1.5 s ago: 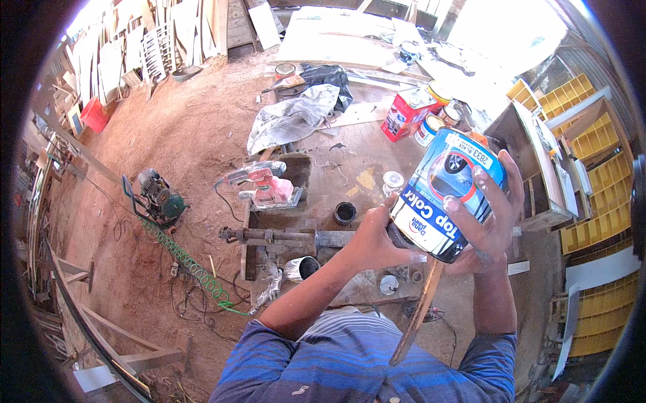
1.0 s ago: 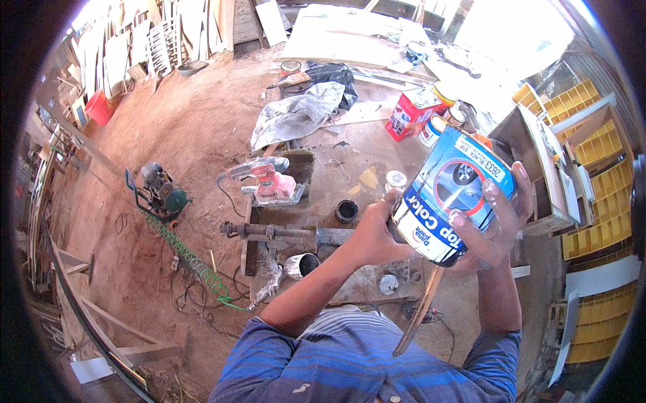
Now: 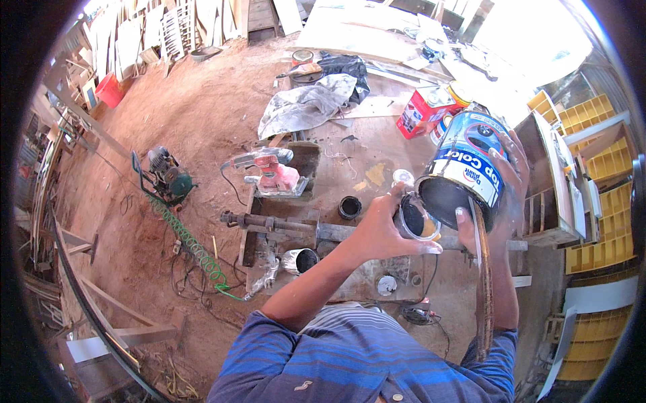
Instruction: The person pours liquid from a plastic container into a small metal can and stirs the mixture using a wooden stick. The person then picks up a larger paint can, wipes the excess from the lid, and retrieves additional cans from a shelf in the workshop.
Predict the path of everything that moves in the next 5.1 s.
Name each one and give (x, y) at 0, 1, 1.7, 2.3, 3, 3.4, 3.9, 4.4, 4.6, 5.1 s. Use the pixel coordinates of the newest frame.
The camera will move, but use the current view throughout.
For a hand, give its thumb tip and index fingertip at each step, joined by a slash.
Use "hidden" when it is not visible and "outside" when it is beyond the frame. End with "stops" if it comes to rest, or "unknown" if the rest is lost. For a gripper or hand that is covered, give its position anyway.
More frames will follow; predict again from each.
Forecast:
blue Top Color paint can: (465, 169) (364, 150) stops
wooden stirring stick: (483, 279) (389, 129) (387, 139) stops
clear plastic cup: (417, 218) (318, 243) (309, 248) (356, 260) (363, 268) (345, 272) (298, 268) (329, 251) (326, 253) (304, 262)
spray gun with metal cup: (299, 262) (299, 262) (299, 262) (299, 262) (305, 262) (282, 272) (230, 298) (268, 276) (268, 267) (234, 282)
left hand: (435, 250)/(418, 192) (351, 259)/(316, 223) (341, 263)/(306, 227) (375, 280)/(354, 235) (305, 279)/(300, 247) (288, 283)/(280, 251) (265, 292)/(234, 263) (300, 273)/(283, 245) (298, 271)/(284, 245) (270, 284)/(253, 251)
right hand: (454, 204)/(495, 150) (366, 144)/(368, 145) (375, 197)/(376, 184) (348, 283)/(357, 243) (345, 286)/(367, 246) (328, 293)/(344, 248) (297, 298)/(289, 240) (321, 266)/(325, 237) (317, 267)/(324, 243) (295, 282)/(304, 241)

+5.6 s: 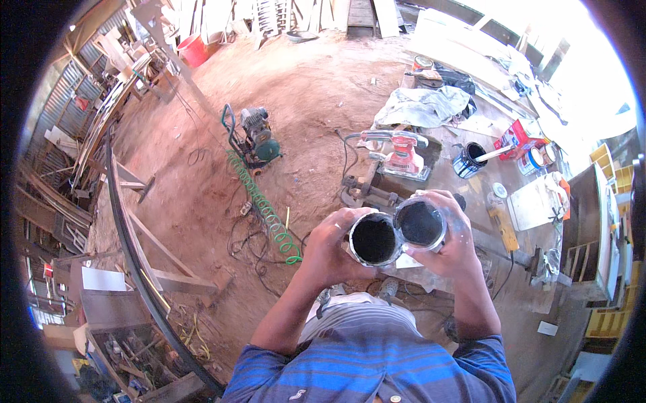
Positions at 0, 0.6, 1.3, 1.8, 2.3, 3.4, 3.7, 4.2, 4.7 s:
right hand: (407, 246)/(421, 195) (400, 244)/(410, 190) (407, 242)/(412, 187) (410, 236)/(415, 184) (412, 233)/(414, 184) (417, 237)/(411, 187) (416, 238)/(410, 188) (416, 236)/(409, 189) (416, 234)/(405, 190)

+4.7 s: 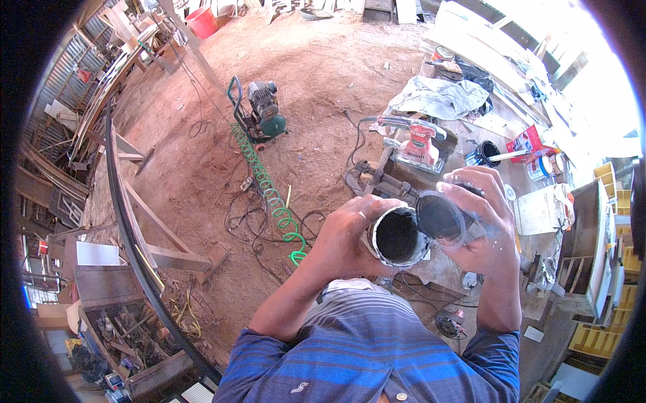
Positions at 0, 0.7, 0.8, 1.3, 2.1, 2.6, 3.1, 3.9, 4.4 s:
clear plastic cup: (445, 216) (446, 216) (445, 216) (445, 217) (445, 217) (461, 216) (466, 236) (448, 254) (446, 257)
spray gun with metal cup: (399, 237) (398, 236) (399, 236) (399, 235) (399, 234) (407, 235) (412, 242) (407, 224) (370, 210)
left hand: (400, 264)/(401, 210) (400, 261)/(401, 211) (400, 261)/(402, 211) (398, 260)/(402, 211) (400, 261)/(404, 207) (406, 262)/(412, 206) (409, 268)/(420, 207) (418, 250)/(407, 197) (393, 223)/(353, 190)
right hand: (440, 232)/(440, 187) (443, 233)/(438, 189) (444, 232)/(438, 189) (444, 231)/(436, 190) (442, 231)/(442, 188) (443, 231)/(465, 183) (449, 249)/(472, 220) (438, 260)/(456, 241) (437, 272)/(453, 240)

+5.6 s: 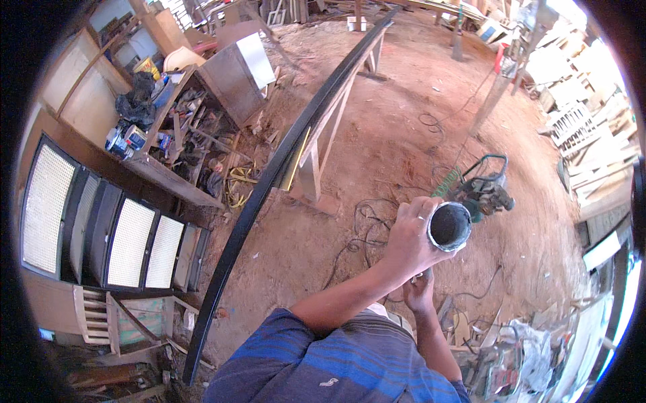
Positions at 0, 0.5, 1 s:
spray gun with metal cup: (448, 226) (431, 135) (440, 72)
left hand: (457, 245)/(442, 202) (444, 139)/(414, 106) (399, 114)/(377, 109)
right hand: (399, 276)/(411, 254) (404, 193)/(410, 175) (423, 95)/(424, 88)

